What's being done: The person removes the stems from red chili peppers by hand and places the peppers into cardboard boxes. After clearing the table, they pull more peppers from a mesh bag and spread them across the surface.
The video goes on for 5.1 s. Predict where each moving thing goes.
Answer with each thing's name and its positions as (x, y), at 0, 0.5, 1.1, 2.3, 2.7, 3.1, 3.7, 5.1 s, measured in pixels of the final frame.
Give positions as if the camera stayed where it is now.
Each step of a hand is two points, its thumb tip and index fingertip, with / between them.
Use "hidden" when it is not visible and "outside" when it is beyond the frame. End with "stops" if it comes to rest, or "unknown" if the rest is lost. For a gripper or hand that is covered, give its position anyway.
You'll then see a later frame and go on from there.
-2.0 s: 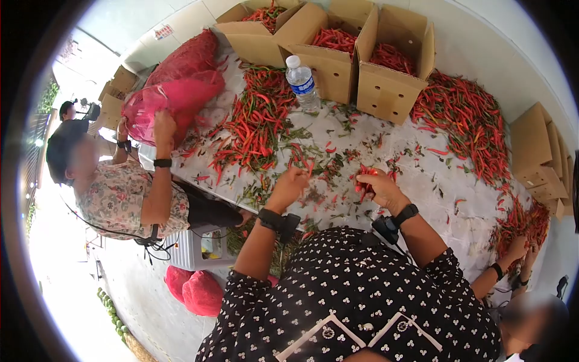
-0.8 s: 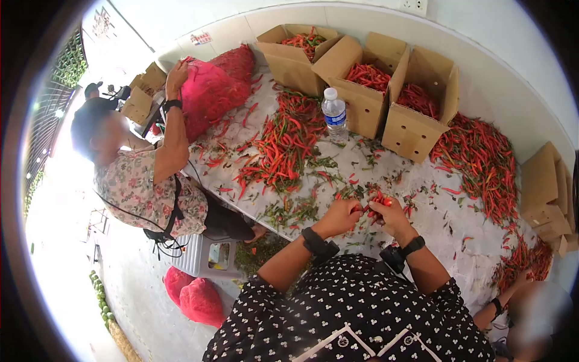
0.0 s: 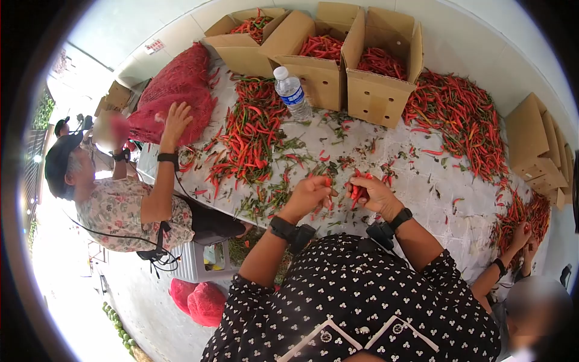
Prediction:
left hand: (328, 190)/(332, 187) (316, 178)/(312, 176) (308, 167)/(307, 168) (297, 159)/(298, 160) (313, 162)/(313, 165) (310, 169)/(312, 170) (307, 173)/(304, 169) (315, 162)/(315, 169)
right hand: (353, 178)/(351, 182) (353, 184)/(350, 184) (356, 178)/(355, 178) (299, 58)/(298, 46) (317, 159)/(321, 154) (326, 156)/(323, 161) (324, 171)/(324, 171) (323, 173)/(322, 176)

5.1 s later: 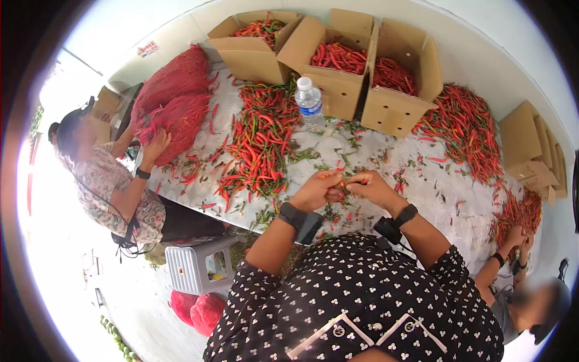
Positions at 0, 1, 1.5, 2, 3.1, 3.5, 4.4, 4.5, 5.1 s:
bunch of red chili peppers: hidden hidden (354, 182) (365, 181) (366, 190) (385, 182) (371, 198) (371, 193) (319, 238)
heap of chili stems and scraps: (335, 206) (335, 206) (335, 206) (335, 206) (335, 206) (328, 211) (314, 221) (314, 222) (306, 257)
left hand: (341, 176)/(342, 183) (334, 172)/(340, 167) (345, 181)/(347, 182) (330, 173)/(334, 171) (348, 177)/(346, 176) (364, 183)/(364, 174) (300, 211)/(299, 202) (302, 203)/(299, 192) (293, 255)/(293, 246)
right hand: (349, 186)/(347, 189) (350, 181)/(351, 179) (347, 189)/(348, 188) (364, 176)/(360, 178) (361, 175)/(358, 178) (386, 170)/(380, 177) (369, 204)/(368, 202) (368, 197)/(367, 193) (320, 247)/(315, 244)

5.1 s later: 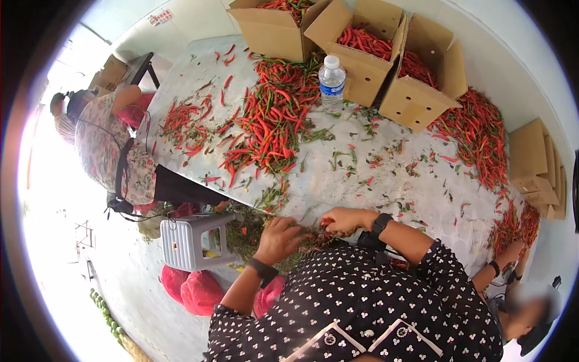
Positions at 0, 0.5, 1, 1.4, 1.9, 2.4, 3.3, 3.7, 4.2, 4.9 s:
bunch of red chili peppers: (327, 223) (371, 200) (383, 213) (358, 213) (391, 213) (397, 211) (394, 187) (375, 169) (377, 163) (451, 227)
loose pile of red chilies with stems: hidden (276, 154) (276, 154) (276, 154) (276, 154) (288, 140) (348, 161) stops
left hand: (298, 238)/(300, 228) (316, 174)/(315, 164) (318, 189)/(317, 177) (313, 230)/(310, 220) (290, 235)/(288, 230) (307, 157)/(292, 133) (331, 161)/(328, 154) (352, 161)/(355, 157) (356, 168)/(356, 162) (325, 183)/(327, 181)
right hand: (328, 232)/(322, 228) (367, 201)/(367, 200) (378, 208)/(380, 207) (353, 215)/(352, 213) (385, 206)/(385, 206) (392, 206)/(391, 207) (389, 176)/(389, 180) (366, 163)/(366, 165) (369, 166)/(369, 165) (447, 224)/(441, 223)

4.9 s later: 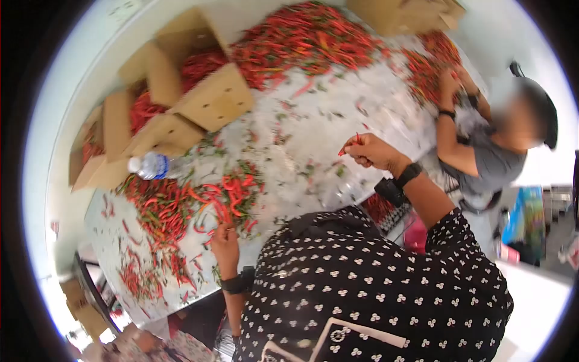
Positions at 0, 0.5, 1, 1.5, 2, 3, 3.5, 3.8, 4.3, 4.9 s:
bunch of red chili peppers: (355, 147) (344, 162) (333, 178) (257, 195) (244, 197) (263, 181) (265, 180) (250, 188) (252, 186) (272, 177)
left hand: (230, 231)/(231, 226) (235, 223)/(237, 220) (204, 246)/(201, 243) (232, 208)/(231, 207) (228, 204)/(230, 199) (235, 208)/(233, 206) (226, 188)/(222, 182) (233, 189)/(229, 181) (235, 189)/(239, 188) (241, 188)/(234, 187)
right hand: (346, 150)/(343, 154) (410, 187)/(414, 193) (322, 166)/(322, 171) (243, 192)/(245, 194) (231, 200)/(233, 197) (252, 181)/(250, 184) (252, 177)/(254, 185) (236, 185)/(235, 191) (244, 190)/(240, 193) (260, 178)/(257, 179)

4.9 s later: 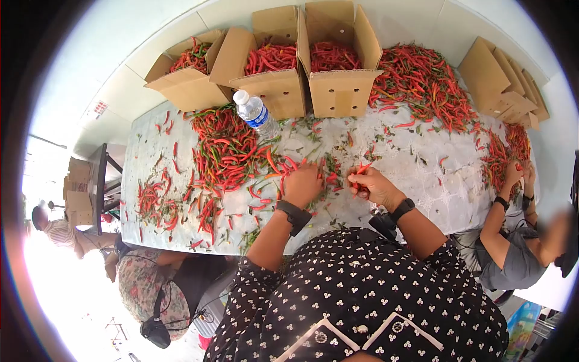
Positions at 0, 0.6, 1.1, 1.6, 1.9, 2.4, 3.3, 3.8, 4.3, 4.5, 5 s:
bunch of red chili peppers: (360, 182) (339, 180) (366, 182) (353, 175) (344, 178) (337, 157) hidden hidden hidden hidden hidden
bunch of red chili peppers: hidden hidden hidden hidden hidden hidden hidden (318, 171) (343, 165) (335, 170) (326, 170)
left hand: (320, 178)/(314, 173) (322, 174)/(321, 177) (331, 180)/(326, 176) (335, 185)/(331, 175) (330, 177)/(329, 173) (301, 173)/(303, 177) (315, 193)/(307, 191) (313, 191)/(309, 191) (302, 184)/(298, 182) (300, 176)/(295, 175) (313, 185)/(311, 185)
right hand: (350, 178)/(346, 177) (329, 190)/(330, 192) (359, 174)/(359, 180) (344, 171)/(343, 174) (337, 181)/(335, 181) (333, 162)/(327, 158) (326, 164)/(326, 165) (316, 169)/(318, 173) (336, 160)/(334, 167) (328, 166)/(327, 171) (317, 168)/(319, 170)

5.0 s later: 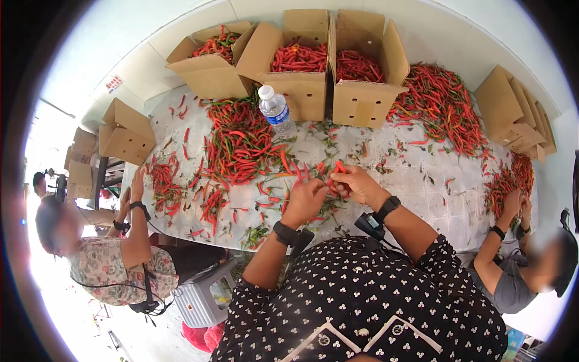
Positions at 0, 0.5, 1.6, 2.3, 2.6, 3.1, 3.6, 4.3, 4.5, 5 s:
bunch of red chili peppers: (340, 177) (361, 165) (346, 183) (364, 178) (353, 174) (358, 167) (369, 170) (357, 173) stops
left hand: (326, 190)/(323, 190) (326, 178)/(318, 178) (332, 176)/(334, 181) (326, 181)/(319, 177) (335, 184)/(330, 178) (338, 185)/(336, 185) (342, 203)/(343, 198) (319, 177)/(316, 174) (316, 176)/(313, 173) (333, 182)/(328, 178)
right hand: (332, 174)/(333, 176) (357, 164)/(356, 169) (343, 191)/(339, 189) (355, 175)/(359, 181) (342, 177)/(344, 179) (347, 172)/(349, 173) (363, 166)/(362, 168) (347, 174)/(350, 178) stops

